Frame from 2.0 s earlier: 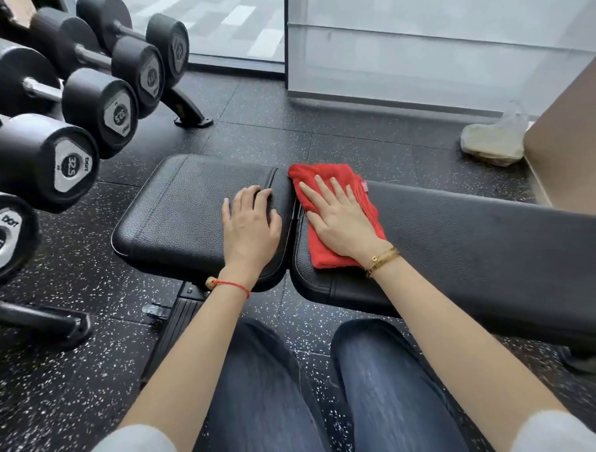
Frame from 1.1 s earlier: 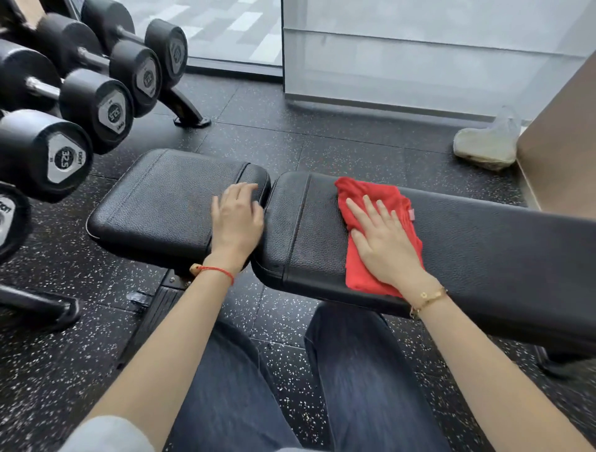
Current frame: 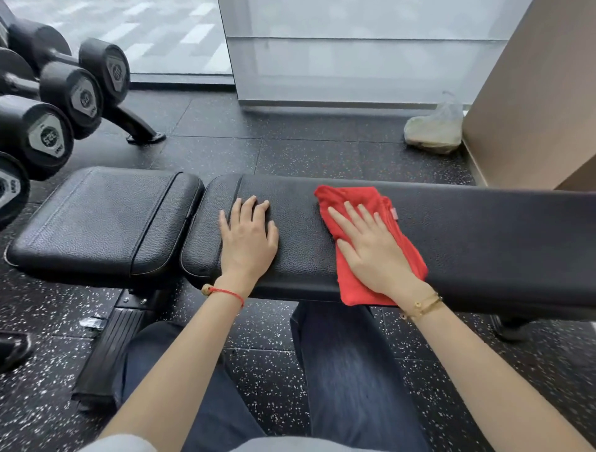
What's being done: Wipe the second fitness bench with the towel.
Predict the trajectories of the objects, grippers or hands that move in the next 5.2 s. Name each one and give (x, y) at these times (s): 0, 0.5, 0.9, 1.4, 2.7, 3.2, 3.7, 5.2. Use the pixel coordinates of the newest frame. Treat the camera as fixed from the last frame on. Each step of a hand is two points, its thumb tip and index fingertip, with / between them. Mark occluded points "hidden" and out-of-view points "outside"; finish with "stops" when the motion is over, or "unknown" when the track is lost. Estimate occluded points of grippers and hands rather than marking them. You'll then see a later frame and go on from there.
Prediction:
red towel: (370, 244) (372, 231) (454, 233) (466, 253) (552, 260) (514, 220) (495, 228) (405, 213)
left hand: (270, 223)/(263, 203) (270, 223)/(263, 205) (329, 221)/(326, 200) (376, 224)/(372, 205) (374, 227)/(371, 207) (376, 227)/(373, 207) (351, 227)/(350, 211) (289, 226)/(282, 206)
right hand: (340, 241)/(334, 209) (343, 226)/(337, 196) (423, 220)/(424, 192) (437, 244)/(432, 212) (521, 245)/(521, 215) (486, 205)/(488, 180) (468, 216)/(467, 189) (377, 203)/(377, 176)

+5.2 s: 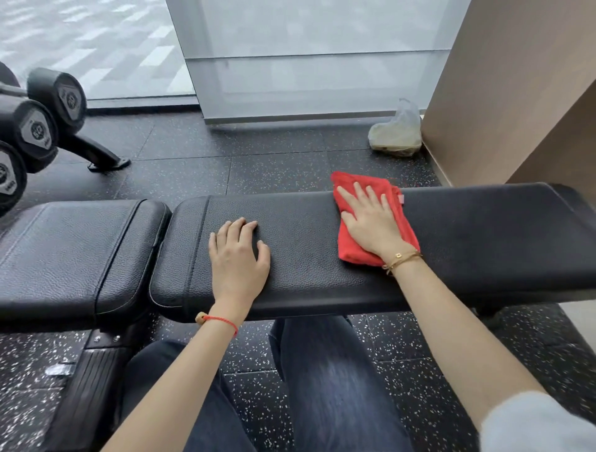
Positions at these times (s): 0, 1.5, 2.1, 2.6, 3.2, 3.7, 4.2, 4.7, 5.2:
red towel: (372, 219) (268, 226) (258, 225) (252, 223) (181, 231) (187, 229) (227, 225) (293, 222) (345, 245)
left hand: (260, 244)/(251, 225) (202, 250)/(196, 230) (202, 249)/(195, 230) (182, 247)/(172, 222) (92, 265)/(83, 250) (92, 265)/(84, 249) (123, 261)/(114, 241) (195, 249)/(193, 234) (205, 250)/(204, 228)
right hand: (345, 212)/(342, 186) (239, 225)/(228, 199) (228, 226)/(217, 199) (222, 224)/(210, 199) (149, 239)/(130, 217) (152, 236)/(137, 212) (196, 227)/(186, 201) (266, 221)/(258, 194) (317, 241)/(309, 210)

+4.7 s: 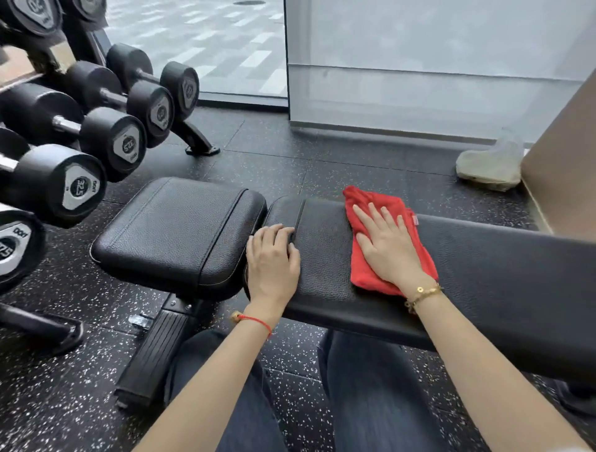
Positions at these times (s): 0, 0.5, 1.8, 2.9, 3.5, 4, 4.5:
red towel: (388, 241) (444, 278) (548, 299) (523, 264) (589, 304) (457, 255) (446, 264)
left hand: (290, 247)/(289, 232) (299, 250)/(302, 229) (388, 254)/(383, 236) stops
right hand: (360, 234)/(357, 206) (412, 266)/(408, 233) (514, 280)/(515, 247) (492, 247)/(494, 218) (554, 285)/(552, 252) (429, 242)/(426, 213) (451, 249)/(462, 218)

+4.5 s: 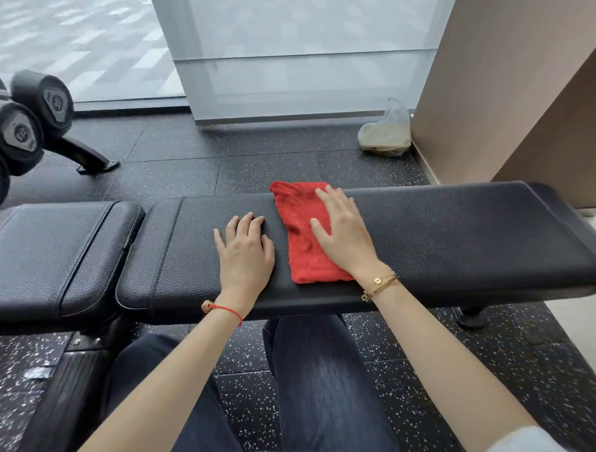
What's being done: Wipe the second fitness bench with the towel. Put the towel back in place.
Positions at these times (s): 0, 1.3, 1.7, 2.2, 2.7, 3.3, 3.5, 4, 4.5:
red towel: (315, 232) (284, 230) (246, 205) hidden hidden hidden hidden hidden hidden
left hand: (264, 239)/(258, 219) (233, 237)/(235, 221) (178, 210)/(181, 197) unknown
right hand: (314, 217)/(321, 187) (286, 215)/(296, 198) (247, 186)/(257, 164) unknown

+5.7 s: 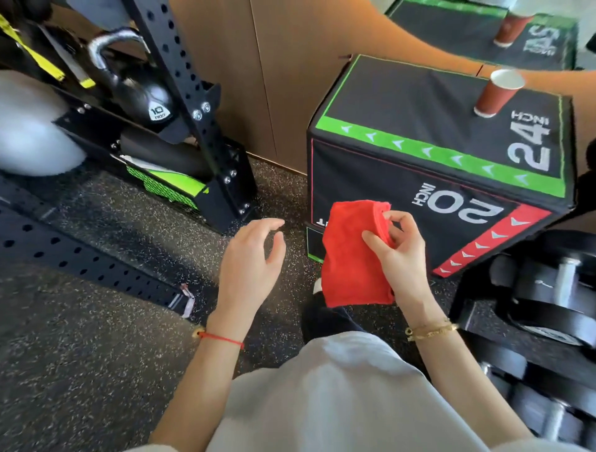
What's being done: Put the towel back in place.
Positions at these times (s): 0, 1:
red towel: (357, 253) (366, 105)
left hand: (278, 235)/(280, 221) (322, 89)/(327, 85)
right hand: (365, 232)/(380, 222) (376, 102)/(389, 91)

